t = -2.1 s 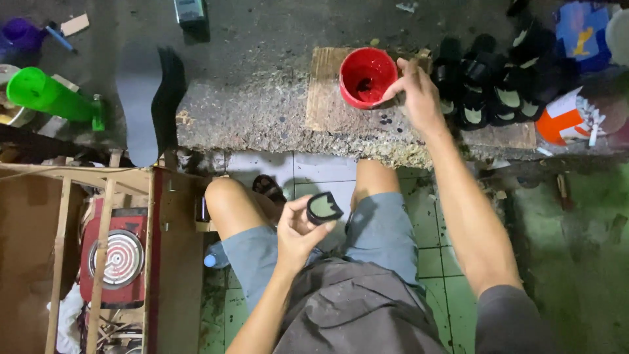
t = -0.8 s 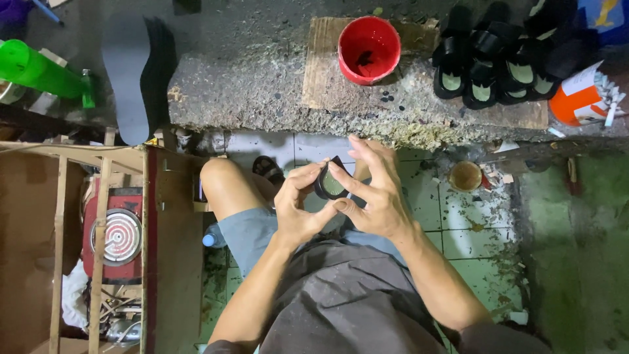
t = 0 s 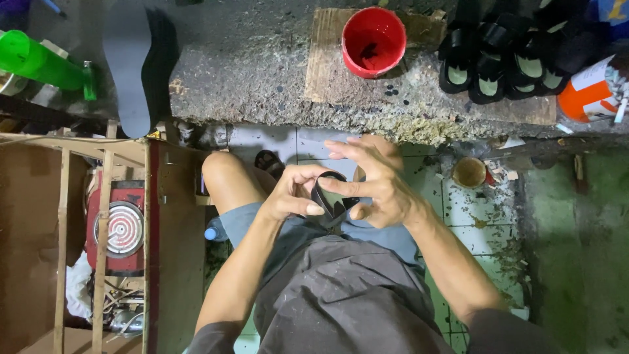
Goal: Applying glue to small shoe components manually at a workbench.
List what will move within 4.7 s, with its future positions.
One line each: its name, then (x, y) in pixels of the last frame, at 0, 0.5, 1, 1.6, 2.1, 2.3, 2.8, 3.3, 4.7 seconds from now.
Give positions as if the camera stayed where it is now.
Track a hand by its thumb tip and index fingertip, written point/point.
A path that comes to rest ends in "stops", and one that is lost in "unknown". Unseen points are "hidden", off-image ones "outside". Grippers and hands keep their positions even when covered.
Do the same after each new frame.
black heel block with pale green centre: (334, 194) (331, 172) (333, 186) (351, 181) (383, 187) (383, 183) (373, 186) (339, 180) (334, 178)
flat black shoe sole: (129, 67) (129, 67) (129, 67) (129, 67) (133, 71) (241, 188) (366, 205) (362, 202) (351, 200)
left hand: (319, 210)/(335, 175) (309, 178)/(337, 155) (318, 160)/(330, 186) (317, 153)/(337, 170) (171, 143)/(164, 129) (214, 185)/(204, 182) (335, 176)/(334, 160) (347, 194)/(335, 165) (344, 186)/(337, 177)
right hand: (358, 225)/(318, 186) (393, 252)/(341, 217) (326, 215)/(316, 170) (337, 203)/(379, 139) (375, 205)/(409, 157) (371, 203)/(409, 151) (363, 202)/(408, 163) (346, 192)/(371, 171) (338, 196)/(361, 172)

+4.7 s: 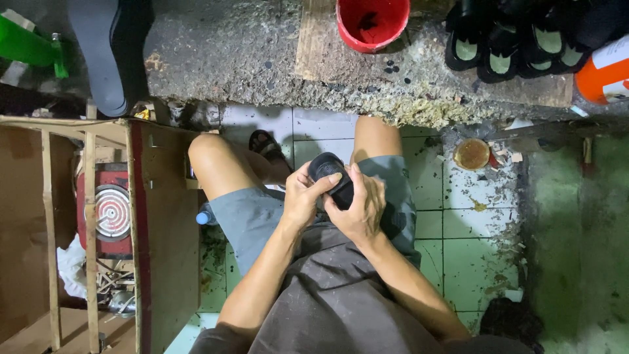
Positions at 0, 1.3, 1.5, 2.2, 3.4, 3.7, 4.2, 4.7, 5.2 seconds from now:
black heel block with pale green centre: (326, 169) (323, 167) (323, 167) (351, 151) hidden hidden hidden hidden hidden
black heel block with pale green centre: (465, 51) (465, 51) (465, 51) (465, 51) (465, 51) (465, 51) (432, 59) (328, 186) (308, 163)
flat black shoe sole: (344, 195) (340, 194) (340, 195) (380, 187) hidden hidden hidden hidden hidden
left hand: (338, 177)/(331, 167) (337, 177)/(328, 164) (336, 178)/(327, 167) (362, 164)/(354, 147) (310, 195)/(312, 191) (310, 196)/(313, 191) (344, 183)/(329, 158) (317, 183)/(323, 164) (318, 185)/(292, 160)
right hand: (331, 188)/(355, 164) (334, 183)/(359, 164) (331, 186)/(354, 166) (358, 189)/(401, 152) unknown

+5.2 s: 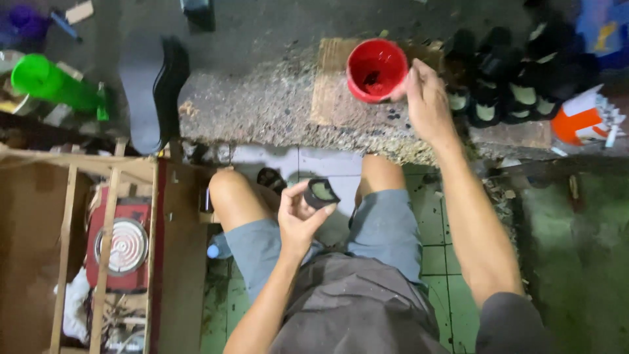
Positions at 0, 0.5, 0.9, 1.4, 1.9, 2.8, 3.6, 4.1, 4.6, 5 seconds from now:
black heel block with pale green centre: (320, 193) (331, 192) (334, 193) (335, 211) (330, 194) (334, 221) (349, 203) (393, 203) (376, 200) (354, 199)
flat black shoe sole: (141, 92) (141, 92) (141, 92) (141, 92) (141, 92) (141, 92) (141, 92) (148, 101) (351, 223) (361, 217)
left hand: (332, 212)/(308, 189) (343, 208)/(313, 192) (345, 216)/(319, 190) (331, 230)/(329, 195) (313, 200)/(333, 180) (333, 194)/(341, 212) (324, 176)/(335, 181) (184, 165)/(179, 152) (321, 174)/(332, 178) (317, 180)/(333, 171)
right hand: (412, 75)/(390, 85) (332, 217)/(333, 175) (332, 221)/(330, 181) (345, 242)/(320, 202) (390, 260)/(345, 230) (359, 243)/(337, 207) (343, 223)/(375, 165) (388, 225)/(419, 179) (378, 218)/(410, 176) (347, 217)/(398, 184)

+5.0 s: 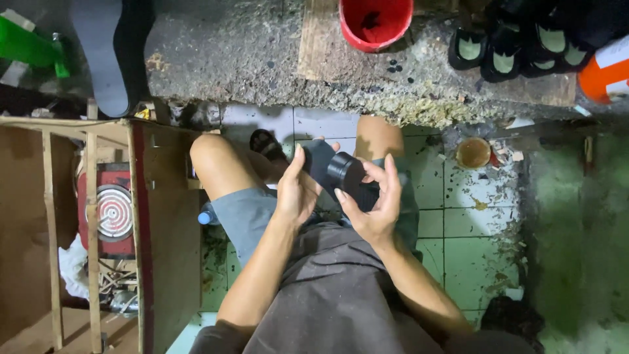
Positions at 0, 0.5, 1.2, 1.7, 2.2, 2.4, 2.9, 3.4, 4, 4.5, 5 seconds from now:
black heel block with pale green centre: (345, 170) (314, 164) (311, 161) (308, 161) (309, 162) (308, 162) (307, 162) (306, 152) (392, 148) hidden hidden
flat black shoe sole: (352, 190) (338, 191) (331, 187) (327, 187) (326, 186) (324, 186) (324, 186) (328, 187) (427, 190) hidden hidden
left hand: (303, 149)/(322, 139) (327, 175)/(316, 144) (320, 167)/(312, 151) (320, 167)/(313, 159) (319, 168)/(312, 159) (319, 166)/(312, 161) (319, 164)/(313, 160) (314, 150)/(307, 151) (332, 131)/(373, 136) (336, 191)/(344, 187) (322, 198)/(329, 194)
right hand: (335, 190)/(391, 155) (323, 178)/(349, 156) (317, 177)/(343, 154) (316, 177)/(337, 154) (317, 177)/(334, 154) (316, 178)/(333, 154) (316, 179)/(332, 153) (318, 202)/(346, 157) (391, 199)/(465, 144) unknown

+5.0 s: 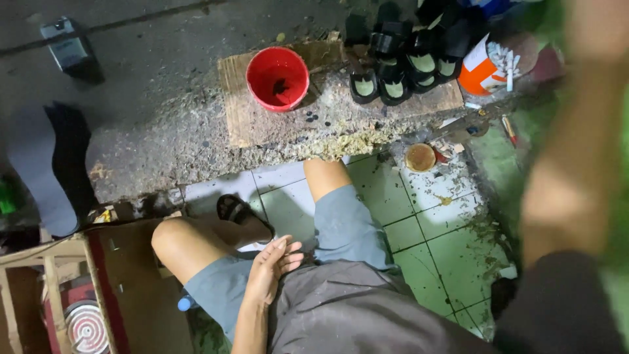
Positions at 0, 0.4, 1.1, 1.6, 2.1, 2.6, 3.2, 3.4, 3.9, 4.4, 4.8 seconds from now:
black heel block with pale green centre: (364, 88) (355, 89) (278, 225) (262, 214) (272, 215) (279, 217) (287, 232) (271, 218) (283, 226) (298, 213) (349, 204)
left hand: (284, 245)/(291, 238) (305, 238)/(295, 260) (274, 238)/(265, 219) (269, 228)/(233, 220) (280, 238)/(246, 223) (278, 242)/(254, 213) (266, 256)/(278, 215) (240, 231)/(265, 200) (257, 214)/(281, 227) (249, 200)/(258, 200) (93, 240)/(79, 224)
right hand: outside (343, 107)/(339, 46) (263, 80)/(289, 44) (301, 120)/(285, 125) (262, 247)/(252, 203) (268, 256)/(247, 220) (299, 273)/(255, 258) (307, 287)/(263, 270) (277, 269)/(249, 236) (284, 242)/(298, 172) (337, 228)/(356, 166)

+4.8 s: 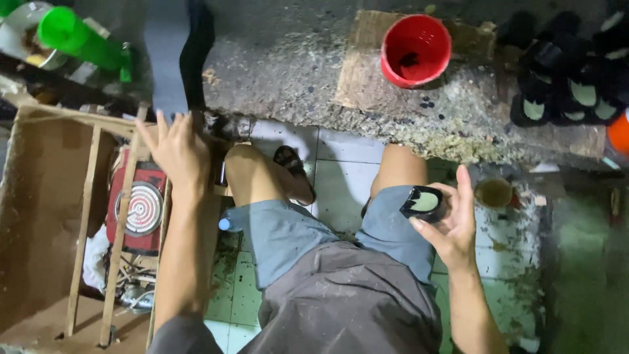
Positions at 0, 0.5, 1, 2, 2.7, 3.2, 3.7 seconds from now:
black heel block with pale green centre: (424, 203) (431, 194) (390, 192) (358, 183) (350, 182) (344, 177) (347, 177)
flat black shoe sole: (168, 57) (210, 168) (382, 208) (378, 208) (369, 205) stops
left hand: (190, 132)/(186, 113) (211, 165)/(209, 141) (354, 176)/(358, 161) (364, 192)/(356, 166) (360, 189)/(353, 182) (349, 179)/(343, 179) (354, 180)/(350, 176)
right hand: (414, 220)/(463, 168) (441, 212)/(460, 164) (377, 209)/(438, 178) (360, 197)/(390, 174) (353, 199)/(381, 179) (354, 218)/(384, 181) (350, 211)/(388, 180)

